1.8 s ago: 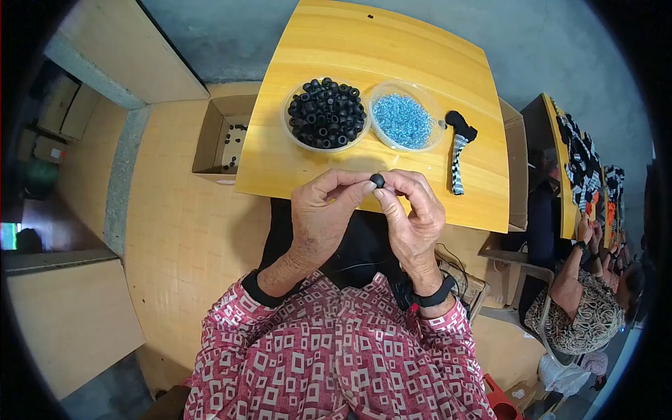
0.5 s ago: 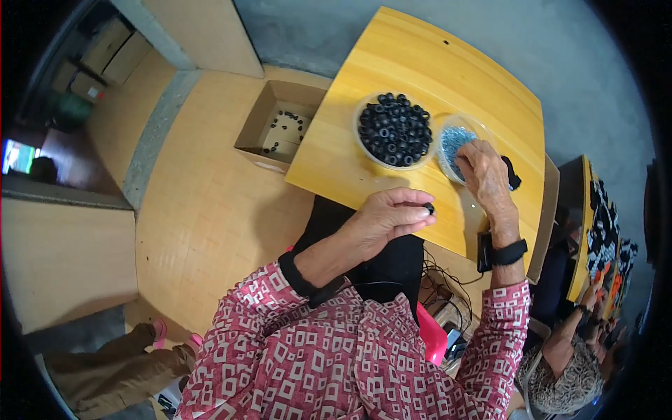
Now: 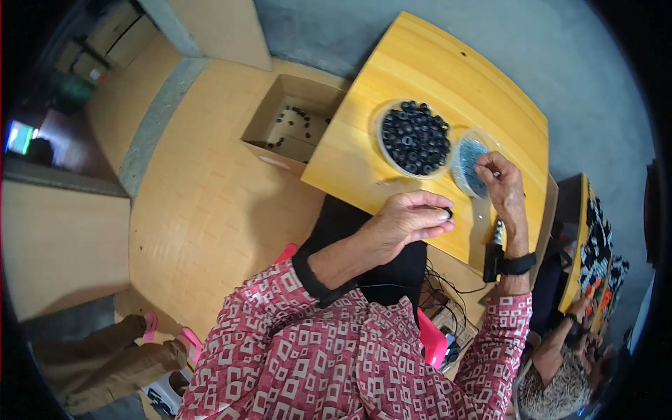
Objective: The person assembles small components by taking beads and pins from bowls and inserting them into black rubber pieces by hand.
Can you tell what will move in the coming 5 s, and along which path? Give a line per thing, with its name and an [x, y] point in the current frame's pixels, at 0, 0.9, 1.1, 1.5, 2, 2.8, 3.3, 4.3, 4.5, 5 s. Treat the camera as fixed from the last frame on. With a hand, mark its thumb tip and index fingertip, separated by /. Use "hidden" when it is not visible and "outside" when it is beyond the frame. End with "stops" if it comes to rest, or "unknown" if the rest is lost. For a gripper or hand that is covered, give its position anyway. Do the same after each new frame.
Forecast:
round black rubber shell: [447, 213] [440, 215] [440, 215] [438, 199] [461, 212] [473, 236] [476, 240] [472, 239] [471, 240] [472, 246]
small clear blue bead: hidden hidden hidden [473, 177] [466, 222] [487, 245] [484, 245] [483, 244] [482, 248] [493, 251]
left hand: [443, 213]/[448, 207] [434, 214]/[440, 209] [434, 212]/[440, 208] [430, 197]/[437, 194] [454, 209]/[458, 203] [465, 236]/[474, 229] [467, 241]/[477, 232] [463, 239]/[472, 230] [462, 241]/[471, 231] [463, 247]/[472, 235]
right hand: [479, 170]/[479, 165] [465, 167]/[466, 160] [471, 162]/[474, 159] [473, 184]/[475, 181] [468, 231]/[472, 218] [490, 249]/[492, 237] [485, 253]/[492, 241] [475, 251]/[494, 241] [477, 253]/[492, 245] [484, 257]/[496, 251]

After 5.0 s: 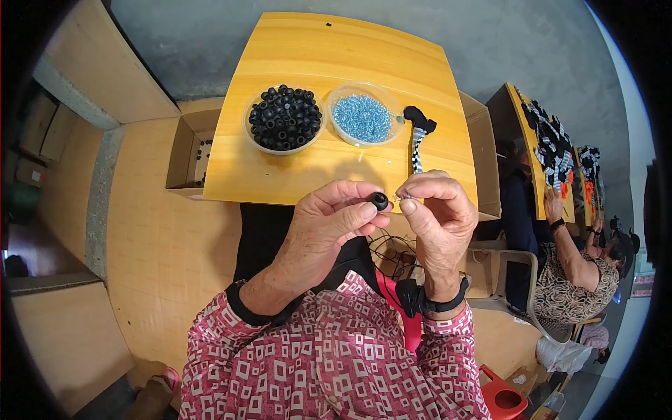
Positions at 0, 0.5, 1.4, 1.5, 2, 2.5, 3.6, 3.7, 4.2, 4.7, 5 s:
round black rubber shell: [378, 201] [381, 204] [368, 191] [368, 190] [363, 203] [357, 212] [351, 233] [350, 235] [346, 222] [349, 218] [349, 214]
small clear blue bead: [405, 195] [394, 204] [375, 199] [374, 200] hidden hidden [352, 233] [351, 235] [348, 223] [351, 219] [351, 214]
thin metal rod: hidden hidden hidden hidden hidden hidden [450, 171] [450, 171] [446, 167] [465, 168] [449, 136]
left hand: [365, 206]/[374, 189] [374, 217]/[381, 194] [352, 196]/[357, 184] [350, 195]/[358, 183] [350, 203]/[354, 197] [345, 215]/[352, 207] [342, 230]/[353, 229] [341, 230]/[352, 229] [338, 223]/[348, 219] [340, 217]/[350, 213] [339, 212]/[351, 209]
right hand: [398, 206]/[408, 194] [393, 212]/[401, 203] [376, 211]/[382, 198] [376, 214]/[381, 202] [379, 212]/[380, 203] [381, 220]/[383, 209] [358, 242]/[359, 225] [359, 243]/[358, 225] [446, 169]/[450, 160] [466, 178]/[469, 178] [453, 144]/[455, 143]

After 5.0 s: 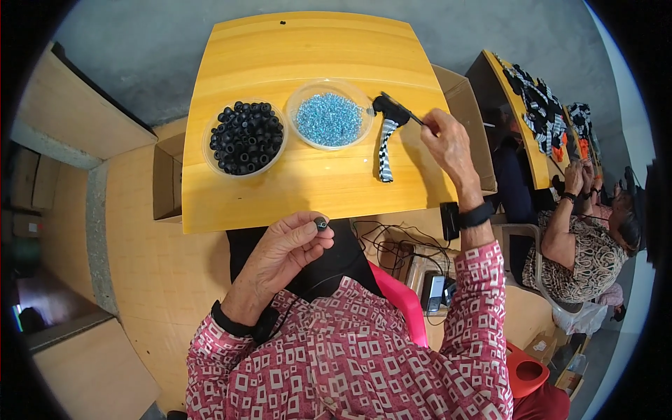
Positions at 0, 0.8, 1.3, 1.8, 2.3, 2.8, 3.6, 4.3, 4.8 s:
round black rubber shell: [320, 224] [325, 221] [315, 222] [295, 213] [292, 213] [294, 211] [298, 210] [299, 201] [356, 220]
small clear blue bead: [322, 224] [327, 222] [317, 221] [297, 213] [294, 213] [297, 211] [301, 210] [301, 200] [358, 221]
thin metal rod: [419, 121] [339, 79] stops
small black plug: hidden hidden hidden hidden hidden hidden hidden [315, 178] [359, 206]
left hand: [309, 224]/[322, 218] [314, 223]/[325, 217] [301, 223]/[316, 216] [285, 219]/[297, 210] [281, 218]/[292, 209] [284, 217]/[293, 206] [286, 215]/[299, 206] [284, 208]/[299, 195] [342, 222]/[356, 211]
right hand: [427, 127]/[429, 125] [354, 75]/[351, 72] [296, 115]/[294, 108] [329, 97]/[325, 93] [349, 113]/[349, 106] [292, 124]/[286, 116] [270, 136]/[258, 128] [320, 186]/[313, 170] [379, 232]/[375, 217]

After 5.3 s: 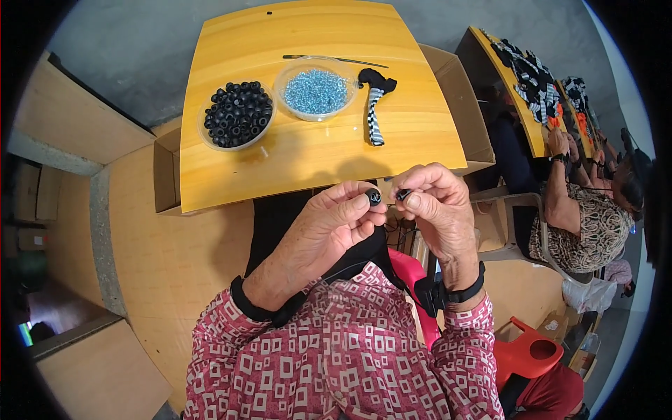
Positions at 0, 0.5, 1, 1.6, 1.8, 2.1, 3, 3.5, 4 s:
small black plug: [402, 194] [397, 203] [392, 214] [394, 207] [393, 203] [393, 201] [387, 207] stops
left hand: [358, 199]/[372, 190] [365, 204]/[380, 194] [366, 208]/[378, 196] [369, 207]/[380, 197] [363, 199]/[377, 193] [352, 196]/[366, 191] [363, 204]/[376, 196] stops
right hand: [407, 198]/[405, 180] [401, 214]/[402, 191] [395, 224]/[397, 211] [397, 217]/[399, 202] [397, 213]/[397, 198] [393, 212]/[396, 196] [392, 212]/[391, 201] stops

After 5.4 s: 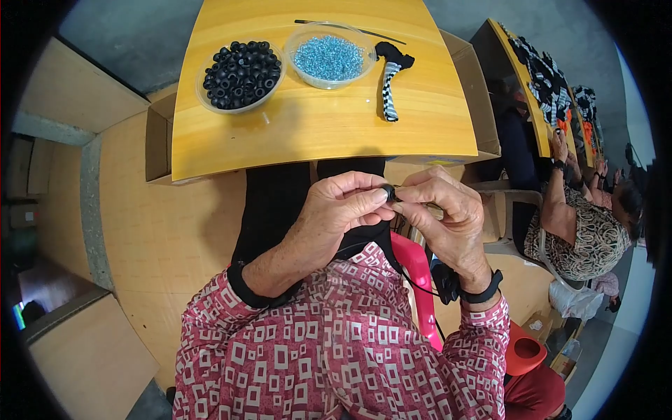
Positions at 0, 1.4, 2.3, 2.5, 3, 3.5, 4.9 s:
round black rubber shell: [387, 193] [380, 193] [378, 201] [376, 210] [364, 211] [371, 206] [362, 222]
small black plug: [396, 197] [387, 197] [384, 205] [382, 214] [372, 218] [382, 212] [367, 228]
left hand: [378, 192]/[385, 185] [372, 192]/[379, 185] [372, 199]/[378, 194] [369, 209]/[377, 203] [363, 217]/[370, 211] [365, 206]/[374, 200] [358, 227]/[362, 218]
right hand: [402, 207]/[404, 195] [393, 205]/[395, 195] [388, 211]/[393, 204] [385, 222]/[393, 215] [378, 229]/[382, 220] [388, 221]/[390, 211] [372, 238]/[380, 229]

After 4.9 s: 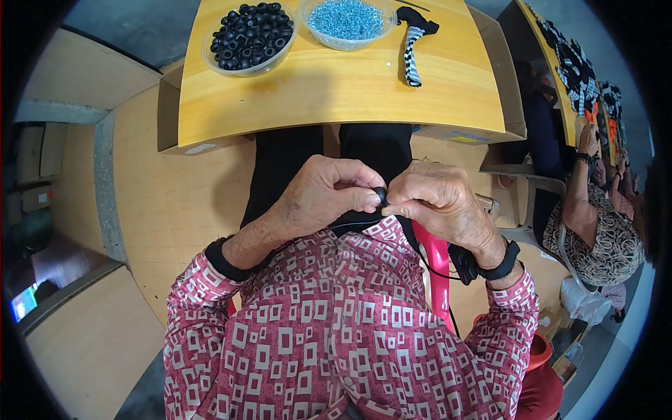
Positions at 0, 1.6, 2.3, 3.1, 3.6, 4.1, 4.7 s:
round black rubber shell: [380, 195] [350, 247] [350, 231] [356, 231] [361, 224] [362, 215] [373, 206]
small black plug: [385, 202] hidden [353, 235] [359, 234] [359, 231] [360, 227] [380, 217]
left hand: [374, 201]/[380, 190] [344, 244]/[347, 241] [348, 234]/[353, 230] [351, 230]/[355, 228] [349, 221]/[354, 221] [354, 213]/[360, 214] [372, 208]/[377, 206]
right hand: [390, 214]/[400, 204] [354, 252]/[349, 244] [353, 247]/[345, 222] [353, 247]/[351, 225] [358, 245]/[353, 220] [363, 240]/[357, 214] [386, 227]/[389, 217]

